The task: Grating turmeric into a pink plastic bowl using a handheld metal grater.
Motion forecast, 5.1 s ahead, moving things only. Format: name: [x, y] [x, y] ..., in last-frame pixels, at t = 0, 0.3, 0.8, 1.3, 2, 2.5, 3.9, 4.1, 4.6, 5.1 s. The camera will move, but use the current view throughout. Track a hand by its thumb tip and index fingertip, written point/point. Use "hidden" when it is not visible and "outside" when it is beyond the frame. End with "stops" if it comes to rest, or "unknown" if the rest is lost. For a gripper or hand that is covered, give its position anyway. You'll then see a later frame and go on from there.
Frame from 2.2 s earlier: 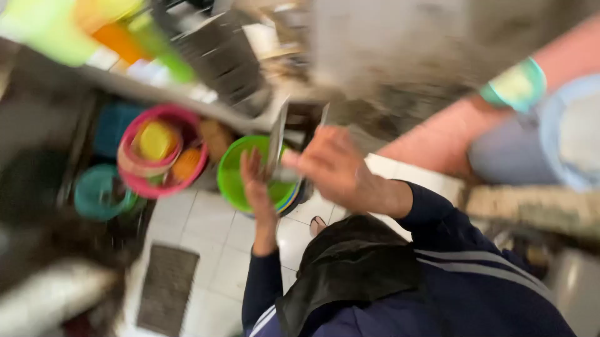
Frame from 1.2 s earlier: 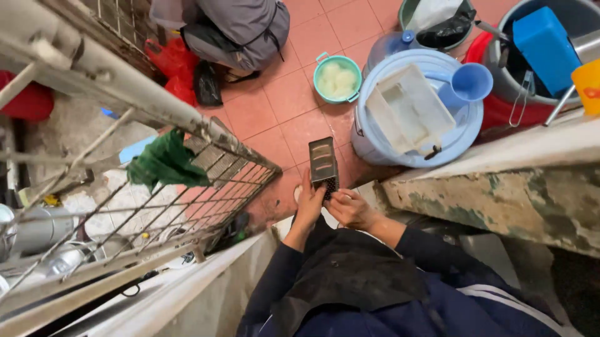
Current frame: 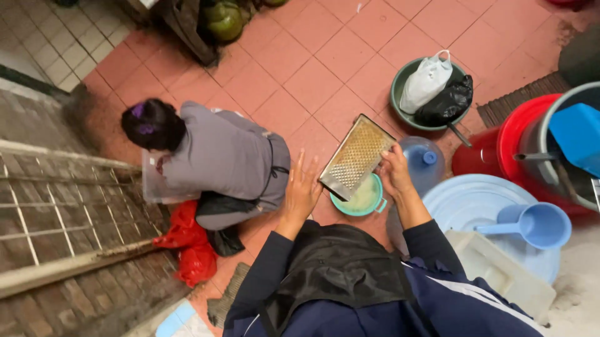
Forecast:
metal box grater: [357, 157] [358, 111] [393, 6] outside outside outside outside outside outside outside
left hand: [317, 180]/[317, 160] [300, 130]/[302, 120] [373, 22]/outside outside outside outside outside outside outside outside
right hand: [383, 151]/[384, 137] [384, 117]/[393, 102] [409, 36]/[419, 11] outside outside outside outside outside outside outside

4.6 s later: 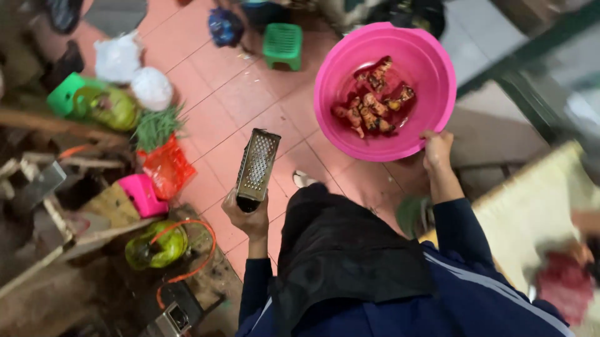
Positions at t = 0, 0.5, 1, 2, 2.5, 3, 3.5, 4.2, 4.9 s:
metal box grater: [257, 168] [188, 170] [265, 189] [286, 180] [311, 177] [316, 173] [287, 192] [300, 191] [301, 189]
pink plastic bowl: [385, 93] [259, 99] [264, 140] [306, 173] stops
left hand: [266, 187]/[239, 189] [206, 178]/[183, 191] [283, 186]/[276, 203] [297, 180]/[291, 188] [317, 178]/[315, 182] [319, 173]/[320, 181] [290, 192]/[286, 198] [308, 185]/[306, 196] [308, 184]/[306, 194]
right hand: [419, 134]/[424, 128] [300, 88]/[301, 86] [276, 109]/[271, 109] [286, 161]/[275, 162] [280, 164]/[279, 165] [274, 156]/[272, 159] [294, 160]/[292, 165] [304, 163]/[303, 166] [319, 175]/[311, 181]

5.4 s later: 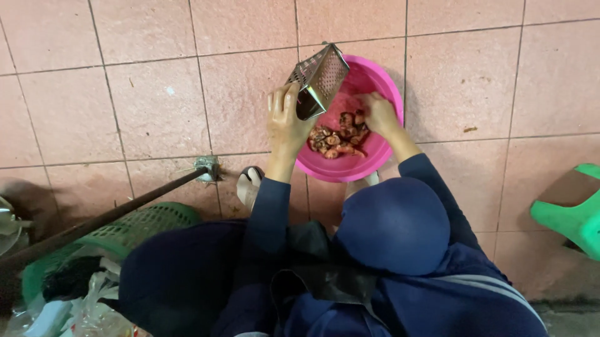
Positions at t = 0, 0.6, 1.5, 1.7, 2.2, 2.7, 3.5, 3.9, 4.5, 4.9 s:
metal box grater: [319, 80] [328, 101] [325, 109] [326, 108] [325, 108] [331, 104] [331, 104] [331, 104] [337, 115] [332, 112]
long knobby turmeric root: hidden [375, 114] hidden hidden [358, 119] [358, 119] [358, 119] [358, 119] hidden hidden
small turmeric piece: hidden hidden hidden hidden hidden [334, 145] [361, 142] [378, 120] [370, 111] [336, 118]
left hand: [320, 104]/[299, 85] [329, 124]/[321, 102] [321, 128]/[311, 106] [320, 127]/[308, 103] [318, 132]/[304, 103] [333, 135]/[307, 98] [355, 131]/[362, 132] [355, 144]/[353, 145] [322, 141]/[314, 112] [325, 137]/[316, 111]
right hand: [363, 108]/[356, 99] [378, 117]/[384, 94] [343, 133]/[345, 132] [340, 144]/[344, 137] [362, 140]/[355, 129] [339, 159]/[333, 148] [368, 129]/[365, 141] [378, 115]/[375, 121] [370, 110]/[374, 98] [332, 119]/[329, 112]

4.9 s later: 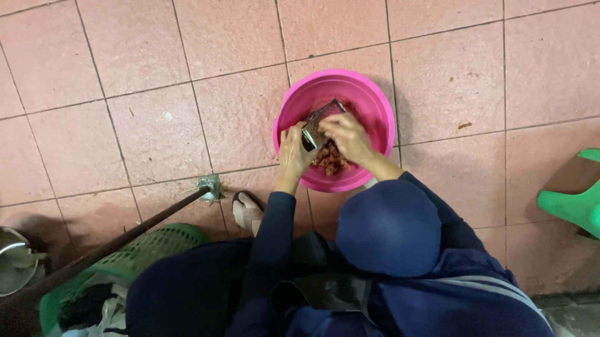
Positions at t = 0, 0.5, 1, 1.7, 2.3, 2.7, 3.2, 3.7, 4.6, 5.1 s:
small turmeric piece: [325, 129] [322, 127] [321, 131] [338, 111] [326, 122] [323, 117] [329, 118] [338, 113] [329, 118] [329, 120]
right hand: [322, 131]/[318, 124] [320, 132]/[314, 130] [320, 130]/[313, 129] [338, 112]/[331, 106] [325, 121]/[320, 118] [321, 116]/[315, 109] [326, 115]/[325, 115] [336, 114]/[333, 110] [329, 116]/[324, 115] [325, 119]/[324, 116]

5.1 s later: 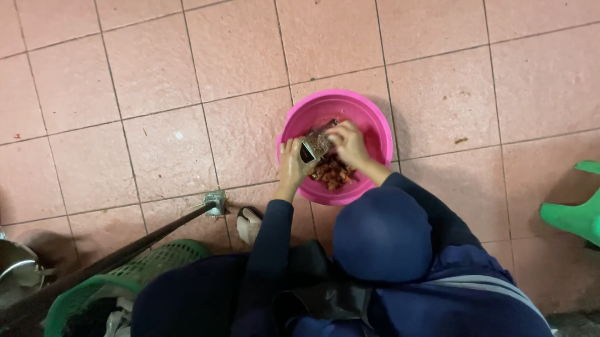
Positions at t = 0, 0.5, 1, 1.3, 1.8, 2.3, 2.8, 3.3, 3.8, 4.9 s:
small turmeric piece: [332, 137] [321, 144] [343, 128] [328, 133] [325, 138] [322, 137] [336, 130] [320, 139] [342, 126] [333, 130]
right hand: [328, 136]/[327, 134] [315, 144]/[314, 143] [339, 128]/[339, 125] [322, 135]/[322, 131] [323, 138]/[325, 137] [319, 134]/[319, 134] [332, 131]/[331, 130] [318, 137]/[316, 140] [338, 128]/[336, 125] [329, 130]/[328, 129]

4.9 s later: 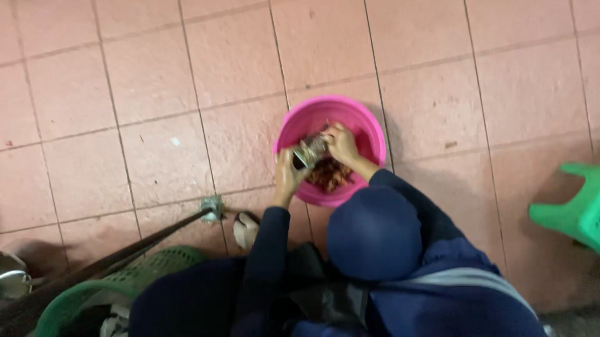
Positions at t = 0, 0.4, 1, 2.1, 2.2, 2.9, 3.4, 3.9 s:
small turmeric piece: [327, 137] [314, 150] [333, 137] [321, 139] [312, 150] [315, 147] [349, 132] [315, 153]
right hand: [323, 137]/[323, 136] [312, 147]/[309, 145] [328, 142]/[328, 135] [319, 138]/[320, 139] [312, 150]/[310, 152] [317, 148]/[313, 150] [350, 131]/[350, 132] [314, 151]/[314, 152]

